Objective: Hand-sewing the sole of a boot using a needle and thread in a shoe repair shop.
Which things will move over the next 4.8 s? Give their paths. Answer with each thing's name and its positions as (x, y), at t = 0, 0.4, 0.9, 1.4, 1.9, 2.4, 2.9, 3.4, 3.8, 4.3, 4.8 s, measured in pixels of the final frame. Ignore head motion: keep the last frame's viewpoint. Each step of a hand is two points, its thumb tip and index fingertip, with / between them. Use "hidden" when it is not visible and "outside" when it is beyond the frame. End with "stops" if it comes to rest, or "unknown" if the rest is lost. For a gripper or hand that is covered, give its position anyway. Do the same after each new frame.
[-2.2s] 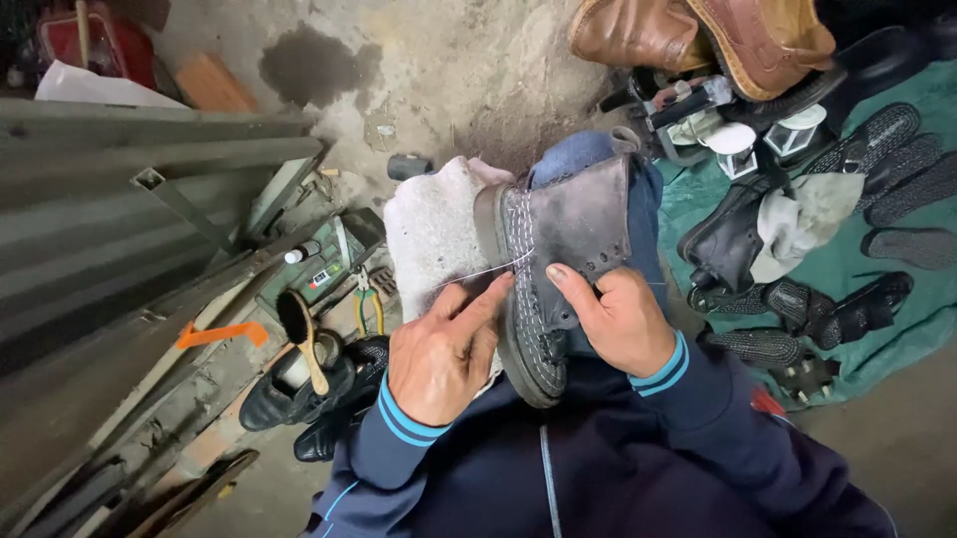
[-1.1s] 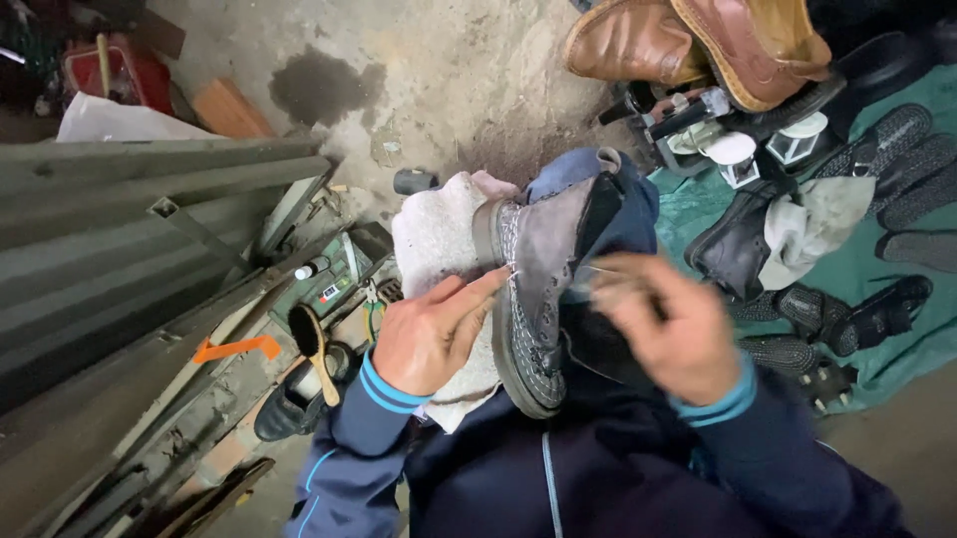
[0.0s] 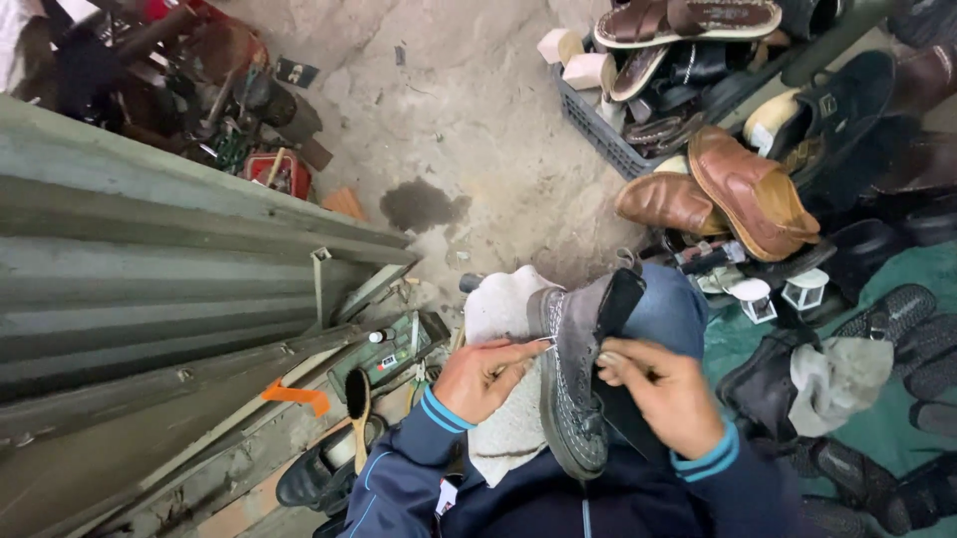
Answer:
sewing awl needle: (538, 348) (551, 346) (551, 348) (548, 345) (470, 366) (523, 357) (525, 402) (496, 357) (540, 367) (450, 416) (469, 372)
white thread: (553, 341) (563, 338) (560, 338) (554, 336) (533, 343) (552, 341) (560, 354) (547, 340) (558, 340) (526, 371) (533, 352)
left hand: (524, 362)/(547, 343) (535, 358)/(558, 344) (542, 358)/(550, 344) (568, 350)/(528, 361) (496, 371)/(459, 376) (547, 367)/(536, 353) (550, 389)/(540, 413) (515, 341)/(510, 348) (526, 355)/(542, 341) (467, 425)/(468, 427) (482, 377)/(487, 340)
right hand: (612, 359)/(602, 348) (614, 359)/(616, 365) (608, 363)/(599, 353) (594, 364)/(585, 340) (613, 359)/(619, 358) (590, 365)/(601, 350) (588, 335)/(603, 367) (623, 372)/(624, 367) (684, 377)/(687, 363) (622, 369)/(629, 375) (625, 366)/(627, 353)

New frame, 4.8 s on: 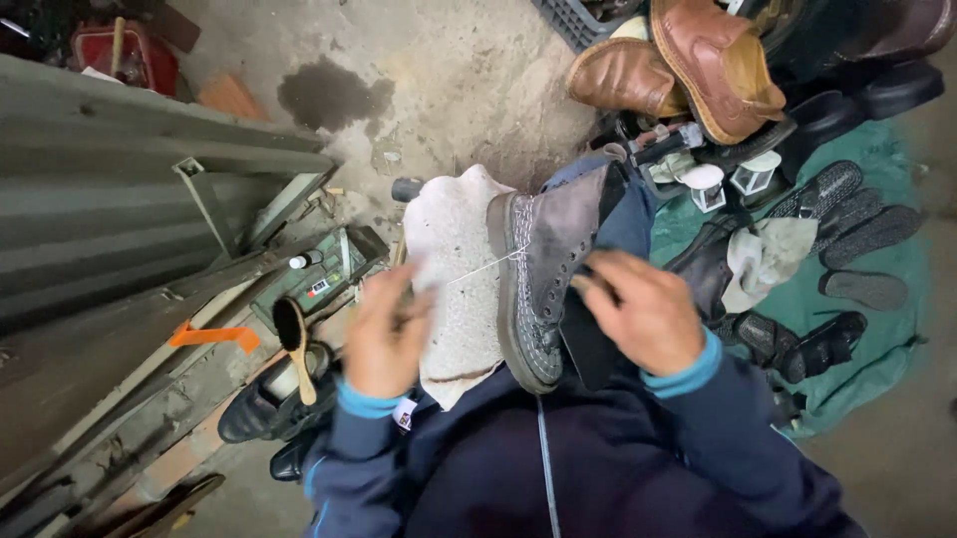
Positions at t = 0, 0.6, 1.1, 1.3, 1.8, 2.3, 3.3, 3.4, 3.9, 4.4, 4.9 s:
sewing awl needle: (407, 302) (525, 309) (532, 314) (534, 316) (480, 312) (506, 288) (519, 273) (524, 271) (505, 276) stops
white thread: (478, 271) (527, 263) (533, 264) (534, 266) (515, 273) (499, 252) stops
left hand: (423, 305)/(424, 263) (502, 300)/(517, 265) (503, 297)/(522, 263) (502, 297)/(523, 265) (500, 301)/(496, 263) (478, 318)/(500, 294) (496, 306)/(525, 271) (498, 298)/(527, 271) (506, 285)/(520, 259) (489, 280)/(497, 265) (496, 279)/(505, 262)
right hand: (581, 277)/(583, 262) (667, 269)/(655, 303) (592, 275)/(583, 273) (584, 283)/(585, 305) (585, 292)/(572, 273) (565, 276)/(601, 315) (548, 264)/(582, 323) (543, 271)/(572, 320) (576, 279)/(567, 265) (557, 286)/(554, 276) (566, 270)/(555, 267)

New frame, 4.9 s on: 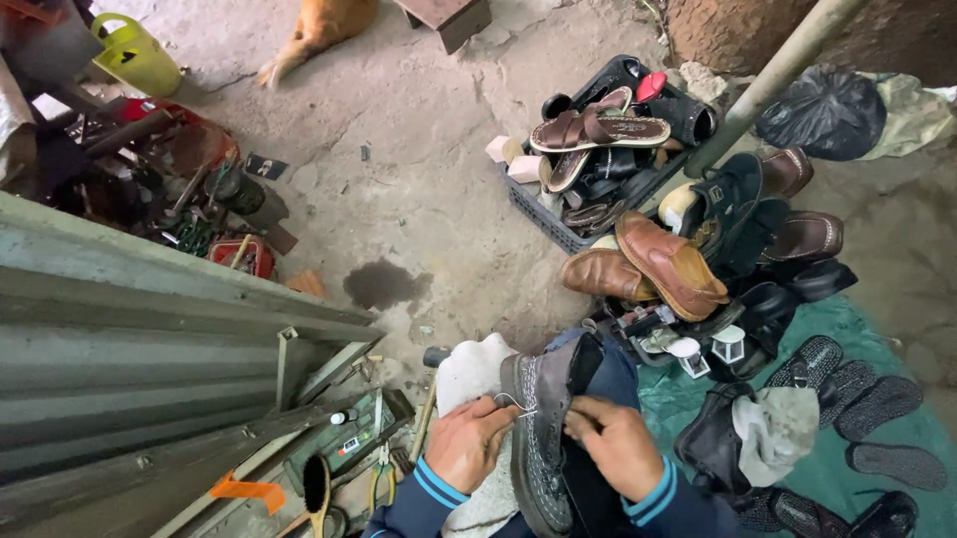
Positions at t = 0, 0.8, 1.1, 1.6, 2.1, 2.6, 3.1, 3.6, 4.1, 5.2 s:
sewing awl needle: (517, 417) (517, 418) (505, 423) (475, 442) (456, 440) (490, 490) (495, 456) (505, 426) (500, 443) (524, 462)
white thread: (511, 399) (528, 414) (504, 403) (508, 413) (505, 403) (519, 425) (511, 419) (514, 406) (519, 406) (526, 419)
left hand: (510, 421)/(518, 409) (524, 425)/(514, 425) (533, 416)/(492, 436) (492, 446)/(461, 456) (486, 427)/(483, 416) (515, 492)/(508, 492) (493, 439)/(473, 460) (494, 405)/(494, 403) (515, 437)/(510, 432) (512, 437)/(525, 422)
right hand: (568, 416)/(559, 415) (568, 431)/(561, 408) (561, 432)/(558, 398) (529, 425)/(557, 420) (561, 415)/(583, 448) (556, 397)/(587, 446) (562, 409)/(571, 421) (558, 409)/(586, 443) (564, 414)/(589, 444) (597, 446)/(597, 442)

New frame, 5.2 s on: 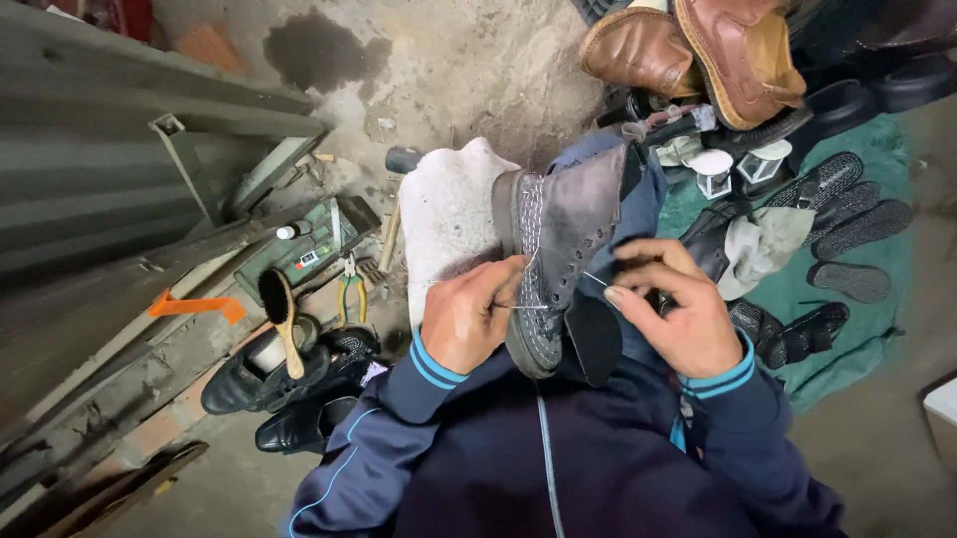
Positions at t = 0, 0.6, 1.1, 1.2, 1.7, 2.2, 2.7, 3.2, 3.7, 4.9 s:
sewing awl needle: (520, 308) (539, 314) (477, 314) (470, 315) (497, 289) (524, 263) stops
white thread: (529, 263) (589, 303) (519, 262) (517, 265) (501, 247) (536, 259) (534, 254) (520, 256) hidden (583, 275)
left hand: (507, 279)/(525, 262) (511, 283)/(533, 259) (490, 287)/(505, 267) (484, 294)/(498, 273) (469, 295)/(480, 265) (497, 299)/(525, 272) (490, 299)/(525, 270) (494, 295)/(532, 263) (508, 292)/(543, 260) (500, 272)/(529, 261)
right hand: (612, 292)/(612, 287) (633, 306)/(626, 336) (572, 290)/(584, 260) (550, 290)/(568, 278) (568, 275)/(580, 299) (554, 271)/(582, 315) (553, 273)/(583, 315) (554, 273)/(575, 311) (555, 265)/(546, 275) (594, 290)/(591, 284)

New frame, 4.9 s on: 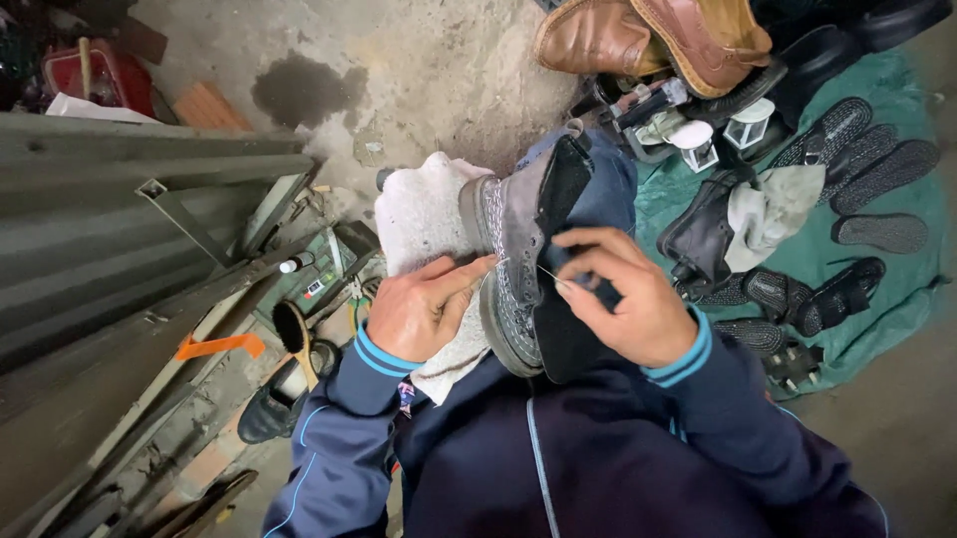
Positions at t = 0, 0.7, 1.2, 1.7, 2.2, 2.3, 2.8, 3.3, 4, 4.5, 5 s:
sewing awl needle: (490, 265) (489, 265) (488, 271) (484, 273) (389, 311) (392, 316) (428, 307) (473, 295) (422, 340) (480, 295) (473, 286)
white thread: (547, 272) (501, 258) (497, 265) (491, 267) (460, 275) (460, 278) (481, 248) (481, 249) (475, 289) (492, 261) (484, 259)
left hand: (467, 280)/(495, 265) (469, 278)/(493, 263) (472, 280)/(490, 266) (496, 275)/(474, 285) (426, 307)/(376, 331) (418, 318)/(380, 337) (451, 299)/(443, 297) (478, 302)/(479, 290) (439, 336)/(417, 362) (468, 283)/(459, 259) (465, 284)/(459, 283)
right hand: (559, 286)/(557, 280) (540, 253)/(537, 253) (547, 265)/(544, 245) (560, 273)/(500, 257) (557, 273)/(504, 243) (561, 274)/(524, 231) (556, 277)/(553, 245) (521, 238)/(545, 268) (525, 255)/(552, 280) (660, 276)/(672, 260) (551, 272)/(546, 254)

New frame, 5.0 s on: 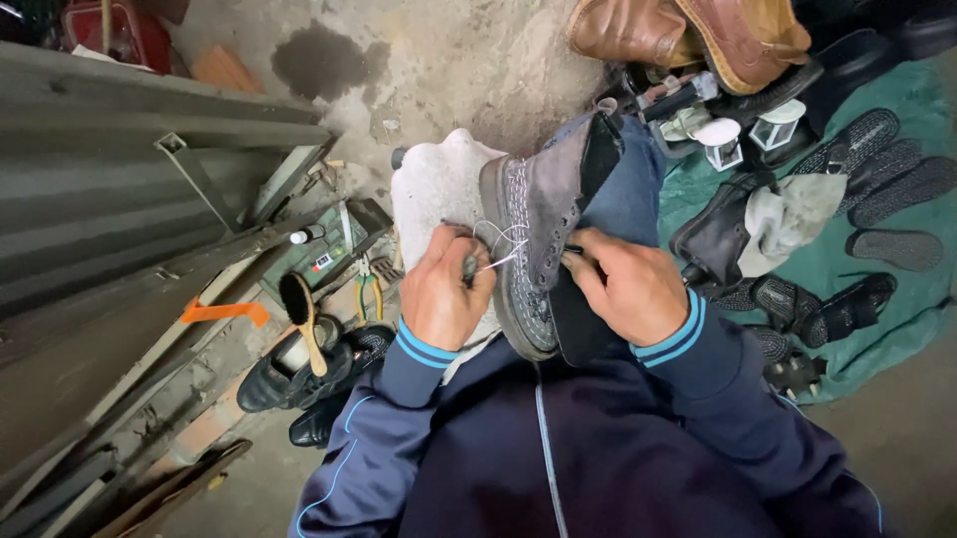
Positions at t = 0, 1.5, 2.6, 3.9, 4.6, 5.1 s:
dark grey leather boot: (535, 236) (537, 236) (534, 232) (545, 229) (558, 227) (561, 223)
sewing awl needle: (490, 265) (433, 314) (518, 302) (357, 326) hidden hidden
white thread: (502, 239) (502, 257) (535, 250) (518, 234) stops
left hand: (482, 262)/(477, 260) (457, 316)/(456, 335) (497, 282)/(507, 259) (367, 296)/(362, 277) (387, 393)/(369, 376) (401, 393)/(368, 376)
right hand: (571, 255)/(568, 237) (573, 261)/(564, 239) (593, 271)/(607, 300) (547, 271)/(561, 252) (555, 266)/(592, 309) (562, 265)/(594, 305)

